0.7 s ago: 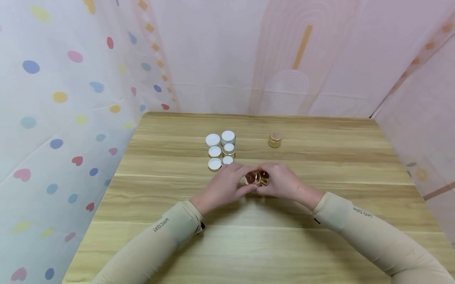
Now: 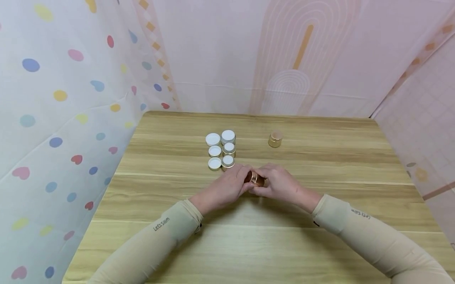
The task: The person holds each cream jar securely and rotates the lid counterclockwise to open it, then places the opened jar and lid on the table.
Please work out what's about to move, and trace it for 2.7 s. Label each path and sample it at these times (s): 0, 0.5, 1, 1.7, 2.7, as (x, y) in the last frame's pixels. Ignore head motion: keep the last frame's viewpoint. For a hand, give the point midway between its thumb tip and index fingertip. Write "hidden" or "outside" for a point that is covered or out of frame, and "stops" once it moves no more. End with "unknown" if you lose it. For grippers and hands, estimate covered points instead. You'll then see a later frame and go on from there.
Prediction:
amber cream jar: (259, 179) (262, 178) (262, 178) (257, 186) (234, 178)
gold jar lid with white lining: (250, 177) (252, 179) (250, 178) (246, 186) (219, 181)
left hand: (243, 178) (244, 175) (240, 176) (243, 181) (209, 182)
right hand: (239, 183) (244, 183) (244, 184) (241, 190) (223, 182)

